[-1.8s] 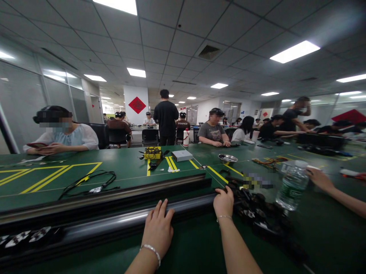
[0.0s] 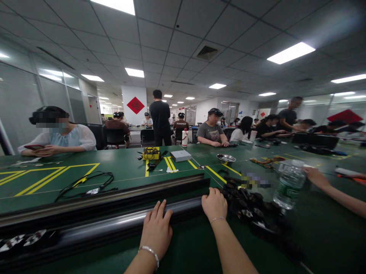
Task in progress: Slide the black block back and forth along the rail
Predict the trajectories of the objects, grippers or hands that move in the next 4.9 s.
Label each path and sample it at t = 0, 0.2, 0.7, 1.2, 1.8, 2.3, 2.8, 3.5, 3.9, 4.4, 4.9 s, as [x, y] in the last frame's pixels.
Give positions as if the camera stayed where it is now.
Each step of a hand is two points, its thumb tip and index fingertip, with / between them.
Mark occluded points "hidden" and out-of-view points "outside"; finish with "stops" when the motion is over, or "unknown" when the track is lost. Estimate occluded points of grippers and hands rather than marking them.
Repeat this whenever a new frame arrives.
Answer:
black slider block with metal top plate: [51, 237] [51, 237] [51, 237] [51, 237] [51, 237] hidden hidden hidden [66, 232] stops
left hand: [167, 225]/[172, 213] [166, 225]/[172, 213] [167, 225]/[172, 214] [165, 226]/[172, 212] [137, 221]/[136, 208] [78, 230]/[68, 222] [74, 231]/[59, 224] [74, 231]/[69, 224] [73, 231]/[65, 218] [73, 230]/[63, 219] [73, 230]/[70, 220]
right hand: [208, 195]/[210, 189] [210, 196]/[211, 189] [214, 195]/[219, 187] [203, 192]/[206, 182] [167, 211]/[164, 201] [169, 210]/[166, 201] [141, 219]/[143, 208] [131, 235]/[132, 216] [133, 235]/[133, 217] stops

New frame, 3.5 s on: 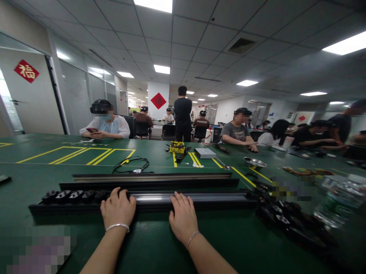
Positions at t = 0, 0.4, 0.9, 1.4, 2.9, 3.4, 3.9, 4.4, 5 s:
black slider block with metal top plate: hidden [125, 197] [126, 197] [126, 196] [132, 196] [135, 195] [136, 195] [137, 195] [140, 195]
left hand: [130, 197]/[125, 192] [130, 197]/[124, 187] [129, 197]/[122, 187] [129, 197]/[126, 189] [135, 197]/[129, 190] [137, 197]/[132, 189] [139, 197]/[134, 189] [139, 197]/[134, 189] [142, 198]/[138, 189]
right hand: [171, 211]/[170, 197] [172, 211]/[170, 197] [172, 213]/[170, 197] [173, 213]/[170, 198] [174, 212]/[172, 204] stops

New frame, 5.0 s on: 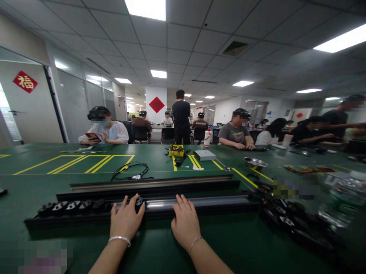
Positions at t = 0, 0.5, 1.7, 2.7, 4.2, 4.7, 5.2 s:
black slider block with metal top plate: [140, 202] [140, 202] [145, 203] stops
left hand: [142, 205]/[138, 196] [142, 206]/[140, 196] [145, 208]/[145, 195] stops

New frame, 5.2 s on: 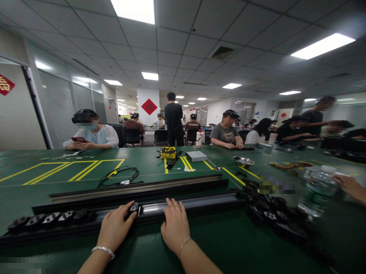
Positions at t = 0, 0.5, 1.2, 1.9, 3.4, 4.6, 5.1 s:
black slider block with metal top plate: [135, 208] [136, 208] [138, 208] [140, 208] [141, 207] [143, 207] [145, 207]
left hand: [134, 212]/[134, 202] [134, 211]/[133, 202] [134, 211]/[134, 203] [135, 211]/[137, 204] [137, 214]/[139, 205] [143, 218]/[140, 204] [144, 220]/[142, 205]

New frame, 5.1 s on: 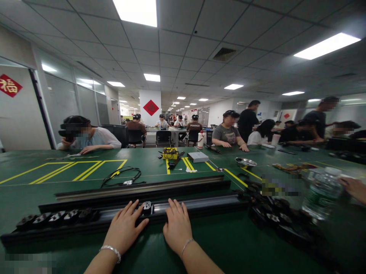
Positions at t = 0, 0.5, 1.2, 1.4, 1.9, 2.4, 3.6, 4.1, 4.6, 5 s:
black slider block with metal top plate: [148, 207] [148, 207] [149, 207] [150, 207] [151, 206] [150, 207] [154, 207] stops
left hand: [147, 220]/[144, 205] [147, 221]/[145, 205] [147, 221]/[145, 206] [148, 221]/[145, 206] [148, 221]/[147, 204] [148, 221]/[148, 204] [150, 222]/[152, 204] stops

